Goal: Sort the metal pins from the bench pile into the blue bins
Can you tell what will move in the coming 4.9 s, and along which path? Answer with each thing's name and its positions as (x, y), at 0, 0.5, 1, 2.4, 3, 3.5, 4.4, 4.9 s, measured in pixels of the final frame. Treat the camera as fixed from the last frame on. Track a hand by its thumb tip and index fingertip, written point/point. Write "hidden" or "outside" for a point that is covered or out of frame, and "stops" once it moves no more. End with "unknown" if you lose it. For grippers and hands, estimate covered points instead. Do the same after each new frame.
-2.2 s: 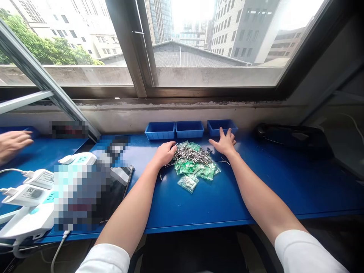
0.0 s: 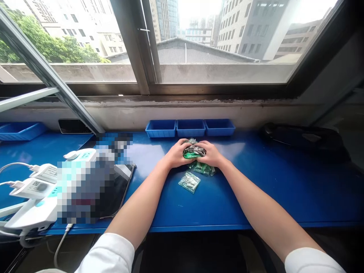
left hand: (194, 161)/(194, 145) (190, 153)/(185, 147) (191, 151)/(192, 150) (191, 147)/(189, 135) (189, 147)/(187, 134) (194, 167)/(192, 142) (198, 160)/(199, 154) (193, 150)/(186, 138)
right hand: (198, 159)/(193, 146) (199, 151)/(202, 147) (196, 159)/(195, 142) (199, 145)/(200, 144) (197, 155)/(199, 139) (200, 161)/(197, 141) (205, 147)/(205, 142) (199, 151)/(202, 138)

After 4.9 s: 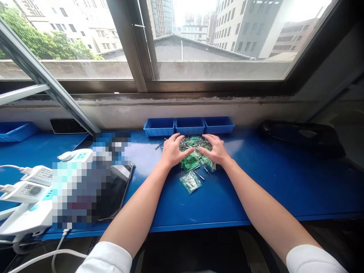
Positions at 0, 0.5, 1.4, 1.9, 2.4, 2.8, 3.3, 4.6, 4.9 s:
pile of metal pins and green plastic bags: (194, 153) (193, 153) (195, 156) (194, 157) (196, 157) (194, 157) (194, 159) stops
left hand: (192, 148)/(185, 136) (192, 155)/(185, 142) (197, 157)/(189, 144) (180, 144)/(170, 139) (184, 147)/(181, 141) (186, 148)/(185, 143) (186, 148)/(185, 143) (191, 159)/(188, 142) (190, 157)/(185, 141)
right hand: (198, 149)/(202, 136) (201, 155)/(198, 143) (195, 158)/(194, 145) (203, 143)/(204, 139) (212, 144)/(209, 136) (202, 149)/(203, 145) (205, 149)/(205, 150) (206, 147)/(198, 141) (206, 149)/(206, 137)

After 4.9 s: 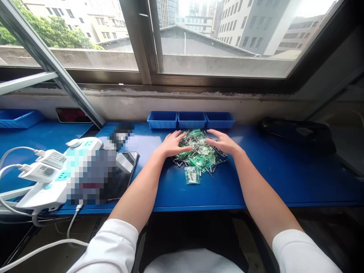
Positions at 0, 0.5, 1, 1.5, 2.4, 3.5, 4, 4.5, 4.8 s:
left hand: (192, 148)/(187, 134) (191, 180)/(185, 143) (194, 161)/(186, 137) (187, 132)/(180, 129) (178, 135)/(180, 133) (193, 134)/(196, 133) (192, 135)/(195, 136) (190, 135)/(192, 137) (183, 131)/(184, 134)
right hand: (207, 141)/(207, 130) (211, 182)/(208, 146) (203, 166)/(202, 136) (204, 132)/(206, 130) (203, 134)/(203, 134) (202, 131)/(204, 141) (202, 131)/(205, 142) (200, 133)/(199, 141) (200, 135)/(198, 131)

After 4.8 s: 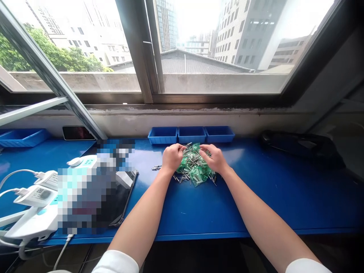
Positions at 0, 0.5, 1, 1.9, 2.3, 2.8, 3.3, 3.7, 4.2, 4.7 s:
metal pin: hidden (177, 142) (192, 146) (220, 132) hidden hidden hidden hidden hidden hidden
left hand: (184, 147)/(185, 150) (174, 144)/(175, 146) (190, 149)/(193, 150) (173, 147)/(174, 147) (175, 146)/(175, 147) (173, 140)/(177, 145) (170, 141)/(170, 142) (165, 154)/(161, 156) (162, 156)/(160, 152) (188, 154)/(194, 153)
right hand: (201, 152)/(199, 147) (210, 143)/(208, 144) (200, 150)/(196, 143) (212, 143)/(217, 133) (213, 143)/(215, 137) (210, 145)/(209, 146) (209, 145)/(208, 147) (208, 145)/(207, 148) (208, 146)/(208, 148) (196, 153)/(194, 153)

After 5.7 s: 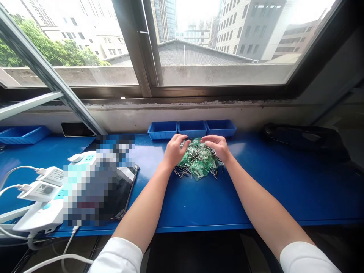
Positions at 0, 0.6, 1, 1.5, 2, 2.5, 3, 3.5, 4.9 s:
left hand: (188, 141)/(188, 137) (170, 143)/(171, 142) (170, 143)/(172, 142) (169, 146)/(169, 147) (173, 144)/(175, 143) (175, 145)/(176, 146) (176, 146)/(176, 147) (184, 141)/(185, 143) (165, 144)/(165, 145)
right hand: (205, 142)/(201, 139) (218, 137)/(219, 128) (218, 136)/(219, 127) (220, 136)/(220, 127) (221, 135)/(221, 126) (220, 136)/(220, 127) (215, 139)/(215, 130) (197, 146)/(195, 141) (215, 135)/(221, 125)

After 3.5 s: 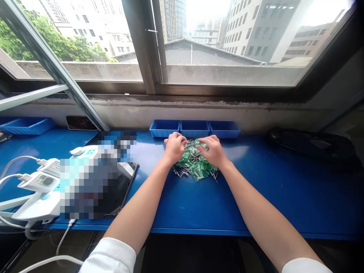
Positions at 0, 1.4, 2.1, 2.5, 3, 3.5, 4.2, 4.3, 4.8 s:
metal pin: hidden hidden (171, 143) (193, 143) (196, 143) (223, 128) hidden hidden hidden
metal pin: hidden hidden hidden hidden hidden hidden (176, 141) (180, 140) (195, 143)
left hand: (185, 141)/(186, 143) (166, 143)/(166, 144) (172, 142)/(171, 142) (195, 139)/(192, 141) (193, 137)/(192, 141) (170, 142)/(174, 140) (172, 140)/(174, 142) (176, 139)/(178, 141) (193, 143)/(194, 147)
right hand: (198, 146)/(197, 142) (218, 136)/(224, 127) (216, 139)/(216, 132) (194, 147)/(193, 151) (200, 145)/(198, 146) (221, 136)/(222, 129) (219, 137)/(221, 129) (215, 138)/(217, 131) (197, 145)/(196, 148)

